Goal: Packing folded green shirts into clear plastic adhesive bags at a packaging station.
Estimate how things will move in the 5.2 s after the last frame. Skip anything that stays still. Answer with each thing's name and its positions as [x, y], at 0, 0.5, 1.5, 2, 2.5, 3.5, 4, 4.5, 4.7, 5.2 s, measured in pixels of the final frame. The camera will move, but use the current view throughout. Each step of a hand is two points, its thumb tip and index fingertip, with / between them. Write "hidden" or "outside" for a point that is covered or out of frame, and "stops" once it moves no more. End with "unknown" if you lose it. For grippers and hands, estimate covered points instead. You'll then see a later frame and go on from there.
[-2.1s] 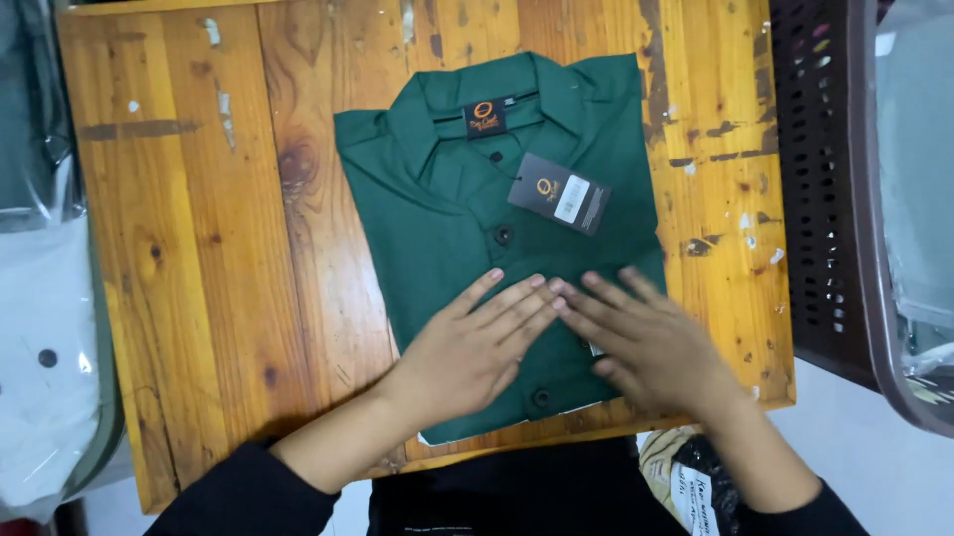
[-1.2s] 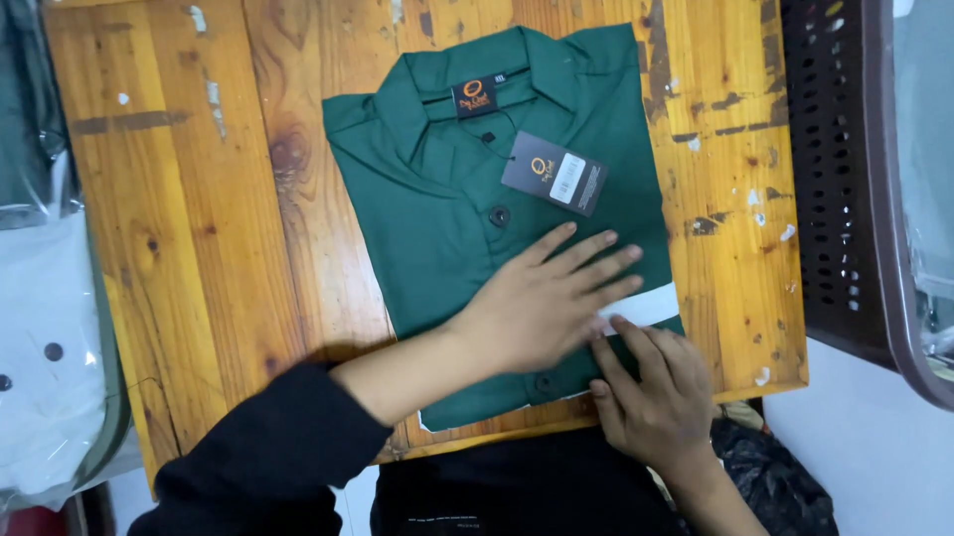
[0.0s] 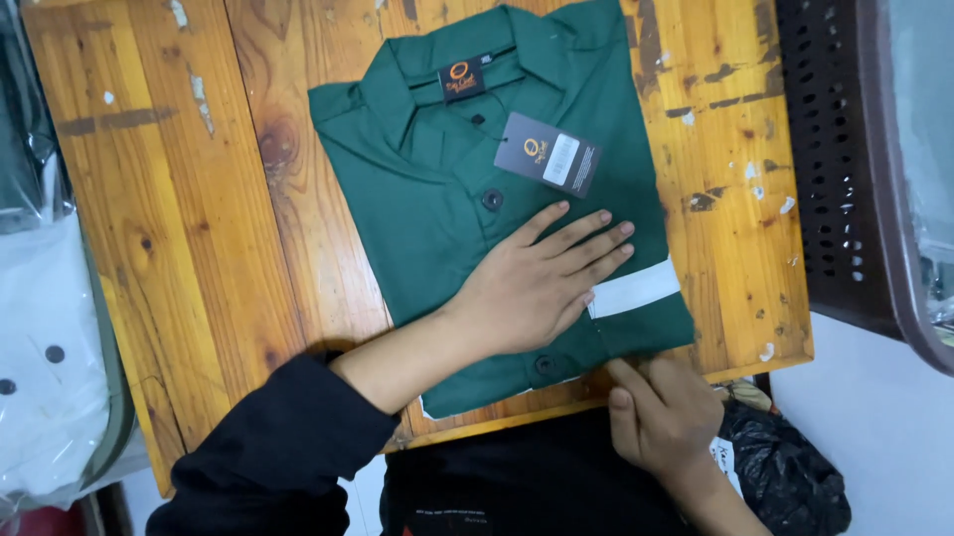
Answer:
folded green shirt with hang tag: [502, 211] [502, 209] [501, 218] [491, 216] [472, 212] [480, 213] [482, 211] [487, 214] [492, 216] [498, 217]
left hand: [595, 292]/[632, 246] [598, 294]/[609, 206] [598, 299]/[593, 192] [425, 110]/[413, 30] [272, 27]/outside [354, 54]/[356, 35] [360, 56]/[352, 45] [369, 67]/[350, 34] [371, 70]/[353, 37] [376, 73]/[355, 35]
right hand: [620, 385]/[608, 365] [710, 320]/[709, 269] [675, 255]/[702, 198] [623, 48]/[623, 13] outside outside outside outside outside outside

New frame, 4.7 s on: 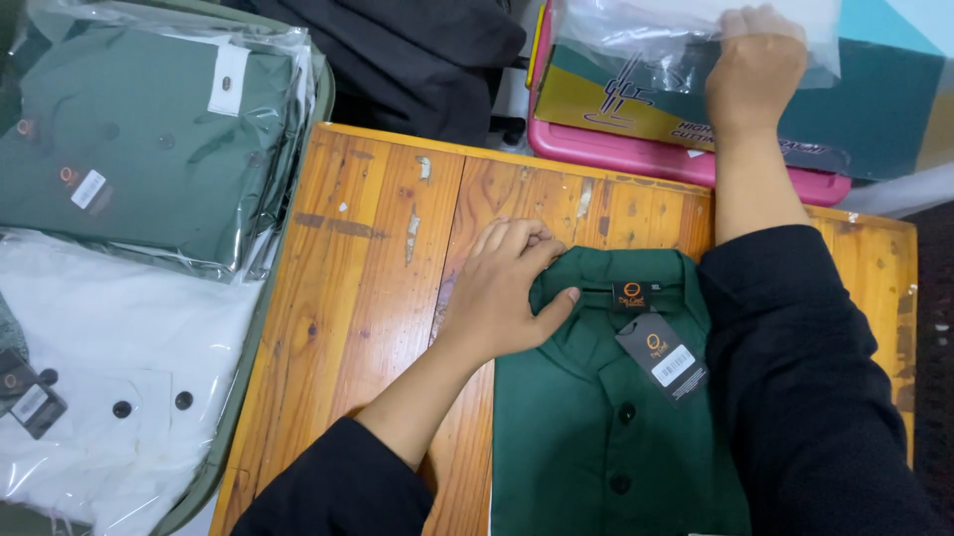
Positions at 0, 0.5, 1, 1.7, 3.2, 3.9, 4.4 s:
clear plastic adhesive bag: hidden hidden [701, 21] [710, 61] [561, 357] [502, 294] [471, 298]
left hand: [575, 290]/[564, 255] [576, 292]/[565, 252] [576, 291]/[563, 257] [580, 299]/[565, 261] [484, 428]/[512, 369] [502, 334]/[500, 265] [314, 259]/[292, 253]
right hand: [752, 46]/[726, 26] [727, 33]/[725, 35] [724, 56]/[718, 69] [748, 180]/[747, 137] [559, 529]/[564, 449] [599, 446]/[588, 393] [599, 447]/[584, 393]

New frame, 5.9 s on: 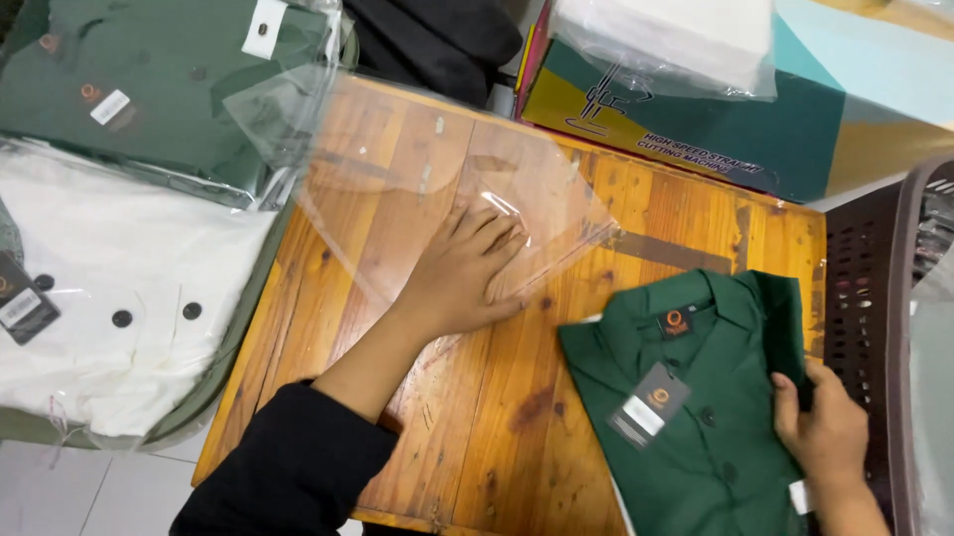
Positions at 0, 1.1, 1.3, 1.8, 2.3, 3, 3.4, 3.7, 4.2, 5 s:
folded green shirt with hang tag: [713, 424] [650, 450] [650, 450] [650, 450] [650, 450] [658, 429] [615, 423] [612, 419] [636, 371] [626, 371]
clear plastic adhesive bag: [425, 186] [466, 210] [453, 202] [486, 67] [463, 137] [448, 174] [460, 189] [474, 172] [513, 178] [536, 226]
left hand: [525, 297]/[524, 238] [501, 243]/[523, 207] [523, 273]/[531, 207] [384, 289]/[307, 210] [466, 245]/[461, 220] [516, 284]/[535, 245] [521, 293]/[546, 257] [523, 295]/[554, 261] [535, 321]/[564, 279] [449, 241]/[456, 214]
right hand: [779, 379]/[803, 361] [618, 260]/[623, 227] [571, 220]/[581, 197] [497, 228]/[452, 227] [488, 317]/[469, 308] [674, 327]/[668, 316] [590, 318]/[584, 294] [591, 303]/[601, 273] [660, 244]/[699, 230] [523, 391]/[494, 370]

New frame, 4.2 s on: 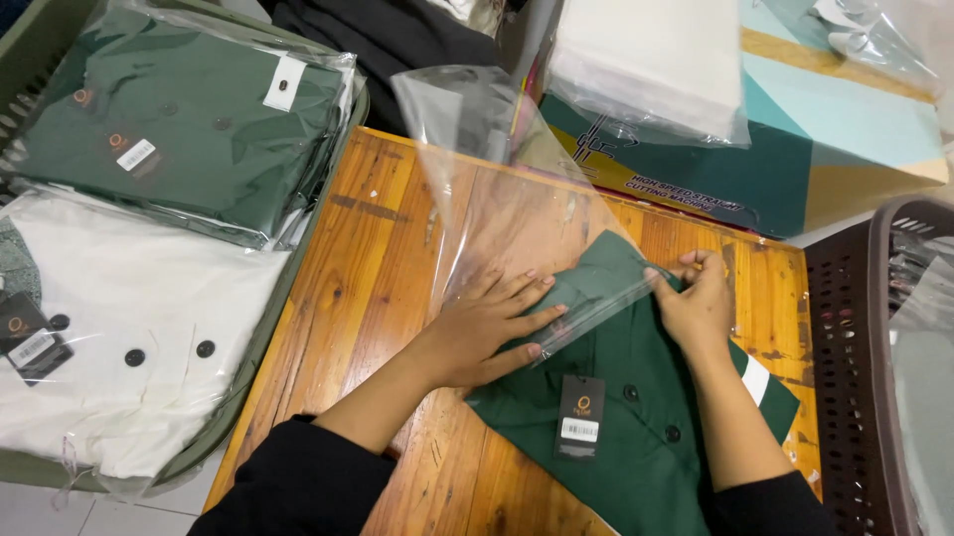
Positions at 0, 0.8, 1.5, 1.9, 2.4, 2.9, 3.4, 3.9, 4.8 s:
folded green shirt with hang tag: [638, 399] [632, 396] [604, 381] [609, 378] [611, 379] [610, 379] [605, 371] [610, 394] [600, 397]
clear plastic adhesive bag: [514, 216] [539, 260] [536, 256] [515, 245] [511, 247] [512, 242] [500, 235] [506, 239] [530, 242]
left hand: [540, 351]/[566, 311] [456, 276]/[462, 250] [447, 287]/[439, 237] [388, 260]/[350, 215] [403, 244]/[336, 210] [472, 321]/[491, 286] [454, 319]/[470, 270] [401, 207]/[371, 132] [475, 356]/[462, 360]
right hand: [653, 276]/[689, 263] [530, 421]/[501, 400] [500, 394]/[496, 381] [484, 399]/[483, 365] [488, 402]/[481, 376] [503, 381]/[497, 358] [550, 349]/[544, 329] [615, 311]/[597, 275] [624, 323]/[610, 282]

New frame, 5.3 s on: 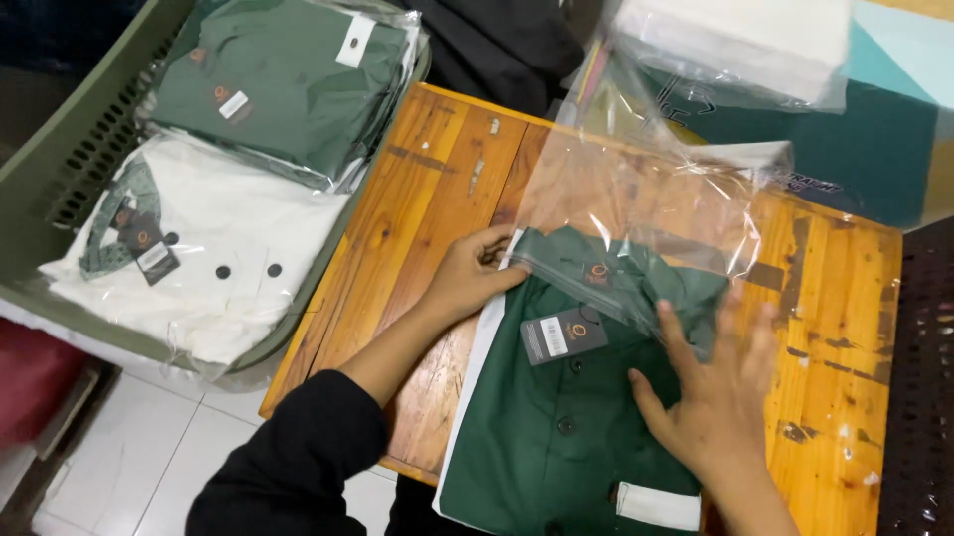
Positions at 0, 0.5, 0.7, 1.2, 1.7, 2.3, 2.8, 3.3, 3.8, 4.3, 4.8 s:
folded green shirt with hang tag: [589, 387] [574, 383] [569, 376] [579, 381] [587, 377] [591, 378] [581, 409] [583, 403] [586, 397] [597, 372] [604, 395]
clear plastic adhesive bag: [644, 208] [628, 189] [618, 182] [615, 186] [621, 213] [616, 219] [613, 254] [614, 245] [613, 256] [617, 297] [621, 322]
left hand: [530, 272]/[525, 225] [527, 259]/[520, 239] [512, 255]/[503, 226] [502, 266]/[498, 213] [492, 303]/[479, 245] [494, 290]/[484, 248] [506, 361]/[495, 294] [498, 299]/[499, 301] [498, 348]/[502, 319] [498, 381]/[507, 339] [494, 399]/[508, 373]
right hand: [633, 374]/[658, 308] [542, 276]/[513, 243] [549, 294]/[512, 264] [692, 313]/[707, 267] [700, 341]/[722, 289] [697, 344]/[719, 296] [672, 423]/[701, 365] [724, 367]/[713, 351] [724, 405]/[734, 362] [733, 450]/[732, 410] [746, 489]/[746, 437]

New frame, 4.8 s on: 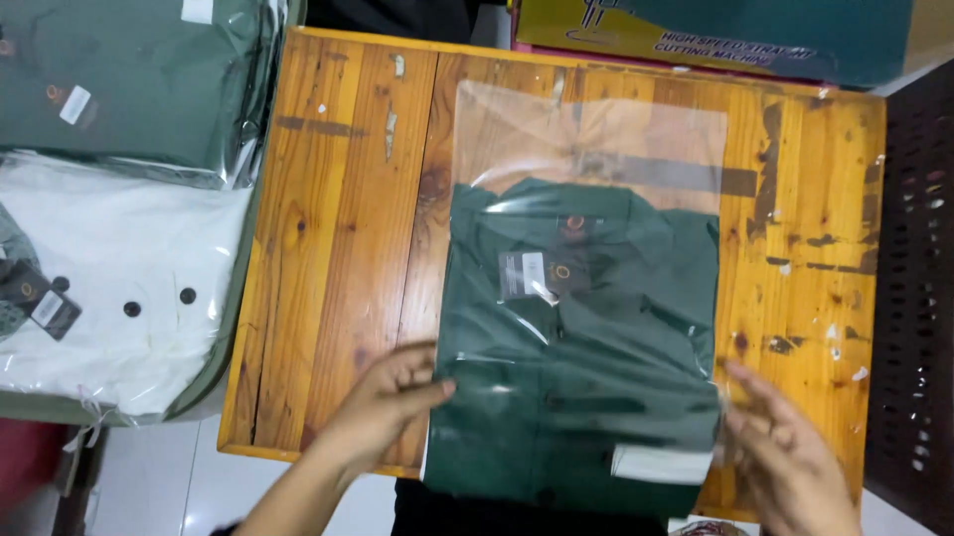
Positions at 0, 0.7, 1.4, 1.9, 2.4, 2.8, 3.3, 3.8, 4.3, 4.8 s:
folded green shirt with hang tag: [575, 350] [594, 204] [583, 231] [588, 187] [587, 144] [578, 217] [580, 218] [581, 219] [582, 218] [591, 244]
clear plastic adhesive bag: [581, 268] [595, 173] [584, 196] [589, 169] [587, 141] [578, 203] [580, 211] [581, 216] [583, 215] [592, 241]
left hand: [457, 384]/[470, 350] [462, 259]/[475, 232] [478, 376]/[456, 292] [476, 324]/[457, 278] [467, 270]/[482, 251] [444, 354]/[438, 304] [468, 388]/[448, 322] [500, 342]/[475, 299] [482, 334]/[488, 301] [479, 412]/[495, 335]
right hand: [731, 414]/[729, 358] [747, 291]/[753, 254] [663, 403]/[700, 323] [690, 340]/[706, 326] [702, 286]/[704, 271] [713, 371]/[723, 342] [720, 390]/[730, 363] [688, 396]/[721, 358] [716, 364]/[769, 343] [737, 374]/[765, 354]

